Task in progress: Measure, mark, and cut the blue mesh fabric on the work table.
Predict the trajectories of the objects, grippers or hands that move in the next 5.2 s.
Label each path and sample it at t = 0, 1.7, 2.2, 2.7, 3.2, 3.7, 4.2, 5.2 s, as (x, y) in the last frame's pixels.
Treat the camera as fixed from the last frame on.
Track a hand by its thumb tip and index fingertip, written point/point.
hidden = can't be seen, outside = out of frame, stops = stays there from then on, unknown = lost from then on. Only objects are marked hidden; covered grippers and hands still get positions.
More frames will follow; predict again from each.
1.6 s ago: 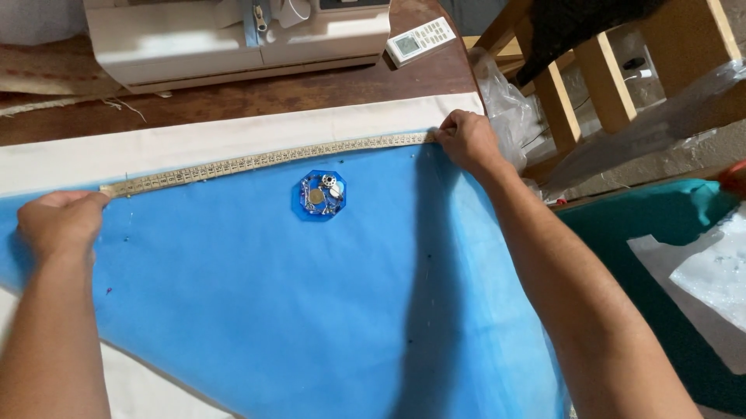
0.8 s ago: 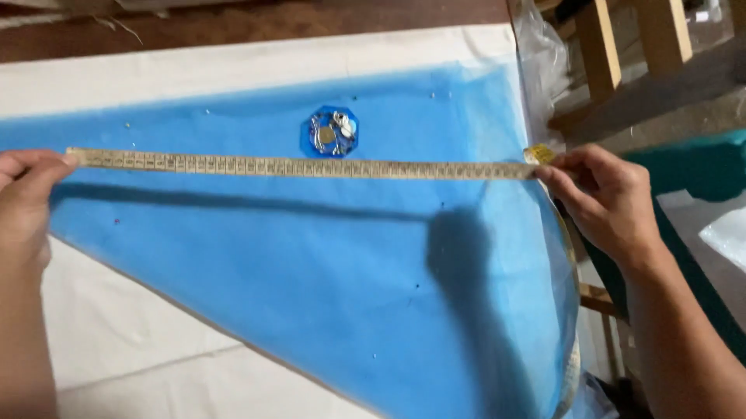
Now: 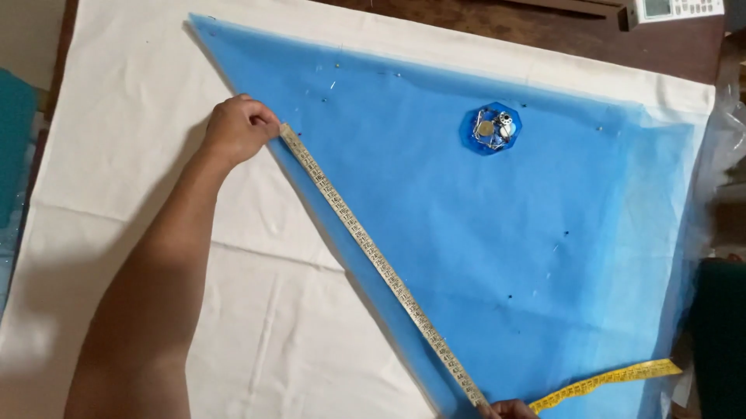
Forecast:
yellow and white measuring tape: (390, 279) (384, 289) (381, 294) (387, 300) (393, 302) (406, 315) (415, 321) (416, 323)
small white tailor's chalk: hidden hidden hidden hidden hidden outside (463, 381) (443, 374)
left hand: (274, 126)/(274, 126) (271, 129)/(275, 130) (291, 158)/(288, 155) (324, 195)/(325, 184) outside/(452, 394) outside/(442, 383) stops

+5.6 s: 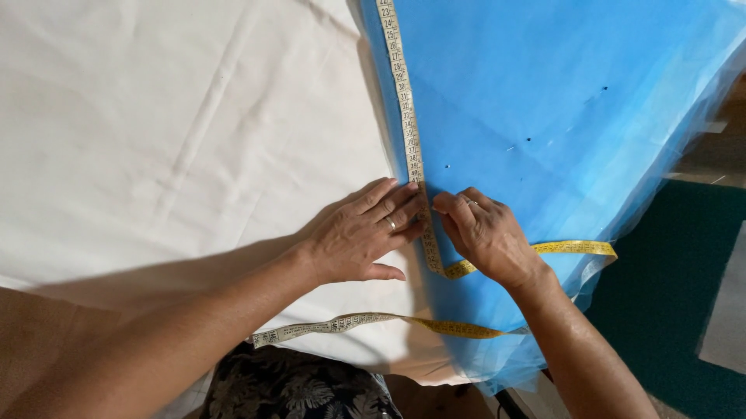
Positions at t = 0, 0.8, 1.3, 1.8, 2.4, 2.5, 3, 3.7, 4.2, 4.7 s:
yellow and white measuring tape: (413, 151) (415, 154) (414, 148) (412, 142) (406, 131) (402, 126) (396, 117) (395, 108) (451, 67) (450, 66)
small white tailor's chalk: (435, 209) hidden hidden hidden (509, 233) hidden hidden hidden hidden hidden
left hand: (407, 279)/(427, 218) (405, 278)/(428, 218) (405, 282)/(426, 220) (404, 282)/(426, 219) (410, 285)/(419, 227) (413, 284)/(429, 221) outside outside outside outside
right hand: (442, 209)/(438, 205) (423, 222)/(421, 216) (419, 221)/(419, 218) (416, 220)/(411, 220) (505, 233)/(510, 214) (514, 245)/(501, 253) (407, 259)/(426, 252) (431, 258)/(428, 266) (510, 233)/(500, 243) (517, 228)/(505, 241)

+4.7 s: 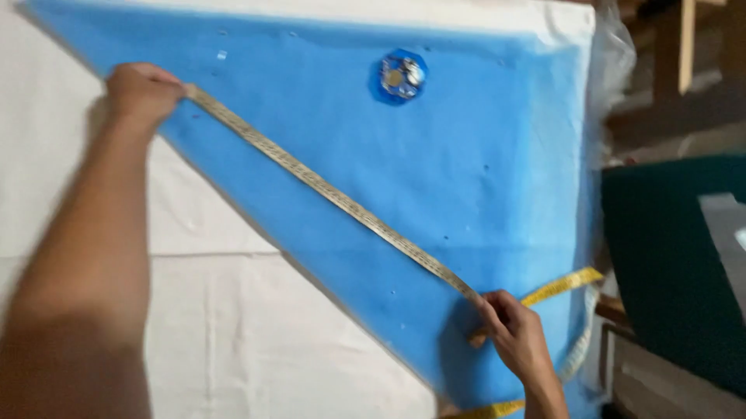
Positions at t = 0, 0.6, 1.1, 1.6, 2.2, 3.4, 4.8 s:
yellow and white measuring tape: (356, 209) (348, 227) (340, 217) (350, 220) (347, 216) (349, 219) (346, 213)
left hand: (187, 91)/(183, 87) (157, 83)/(153, 82) (148, 88)/(161, 88) (168, 88)/(174, 94) (180, 97)/(169, 90) (170, 94)/(162, 84) (443, 333)/(440, 282)
right hand: (475, 302)/(474, 315) (467, 318)/(474, 335) (458, 305)/(463, 318) (462, 305)/(468, 320) (463, 304)/(469, 321) (465, 300)/(475, 316) (502, 296)/(492, 278)

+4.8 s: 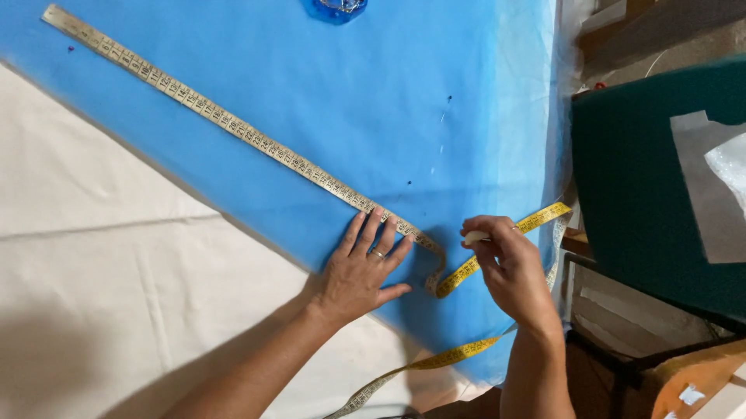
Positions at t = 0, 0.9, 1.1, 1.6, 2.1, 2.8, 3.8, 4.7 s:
yellow and white measuring tape: (301, 165) (304, 162) (304, 161) (304, 161) (304, 160) (308, 161) (256, 142) (297, 171)
small white tailor's chalk: (474, 237) (415, 220) (418, 215) (419, 215) (408, 231) hidden hidden hidden
left hand: (416, 286)/(410, 234) (414, 285)/(409, 234) (414, 285)/(409, 233) (415, 285)/(408, 233) (405, 298)/(411, 237) (402, 304)/(410, 241) (344, 183)/(340, 168) (78, 33)/(69, 30)
right hand: (476, 243)/(465, 225) (416, 223)/(418, 217) (417, 220)/(419, 213) (418, 220)/(419, 214) (406, 237)/(408, 231) (408, 242)/(412, 241) (456, 234)/(453, 235) (427, 250)/(432, 251)

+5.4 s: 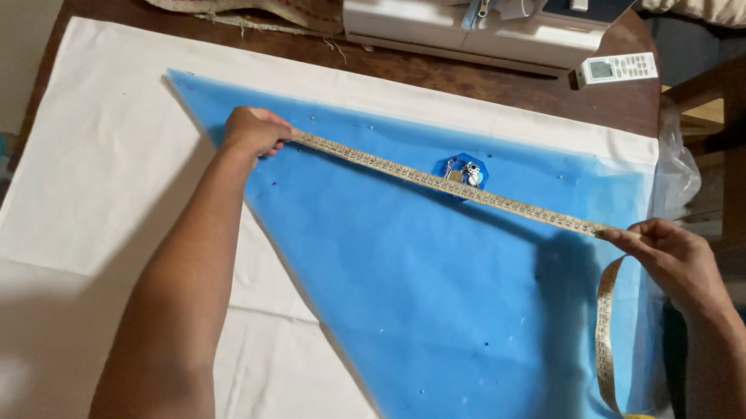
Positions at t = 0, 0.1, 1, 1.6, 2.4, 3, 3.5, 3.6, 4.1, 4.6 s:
yellow and white measuring tape: (466, 192) (466, 193) (453, 176) (453, 189) stops
left hand: (293, 134)/(290, 130) (294, 138)/(293, 136) (283, 133)/(283, 132) (288, 136)/(284, 136) (281, 121)/(277, 129) (287, 133)/(283, 133) (286, 136)/(282, 134) (286, 138)/(283, 133) (277, 136)/(281, 138) (278, 135)/(279, 137)
right hand: (611, 238)/(625, 251) (606, 236)/(619, 248) (580, 201)/(599, 215) (571, 222)/(587, 231) (573, 226)/(592, 237) (574, 224)/(589, 235) (574, 224)/(590, 236) (574, 224)/(587, 236) (575, 230)/(591, 240) (579, 229)/(594, 239)

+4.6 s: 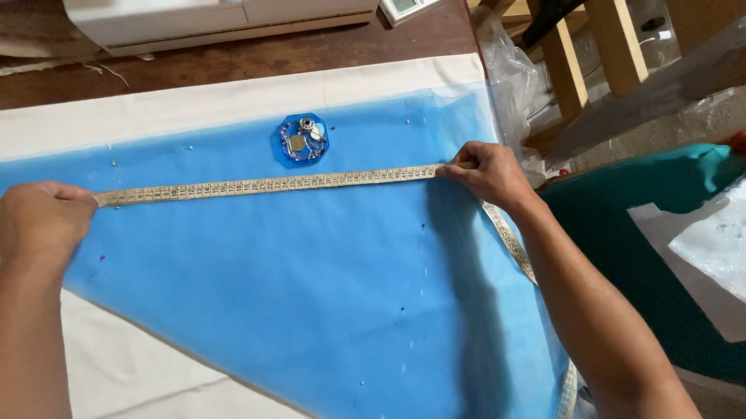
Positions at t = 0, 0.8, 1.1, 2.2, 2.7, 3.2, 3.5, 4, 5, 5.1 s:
yellow and white measuring tape: (315, 182) (307, 185) (306, 185) (300, 185) (289, 185) (291, 185) (292, 185) (293, 185) (303, 181) (304, 181)
left hand: (90, 199)/(95, 200) (95, 196)/(91, 198) (90, 200)/(91, 197) (443, 224)/(425, 187) (444, 223)/(427, 186) (446, 224)/(421, 196) (445, 225)/(422, 194) (445, 225)/(424, 191) (414, 219)/(423, 164) (410, 220)/(424, 164)
right hand: (440, 170)/(455, 174) (437, 179)/(452, 174) (438, 178)/(453, 171) (454, 173)/(442, 162) (432, 169)/(432, 167) (429, 176)/(429, 172) (429, 176)/(430, 175) (428, 175)/(430, 177) (430, 195)/(430, 192) (429, 195)/(430, 192)

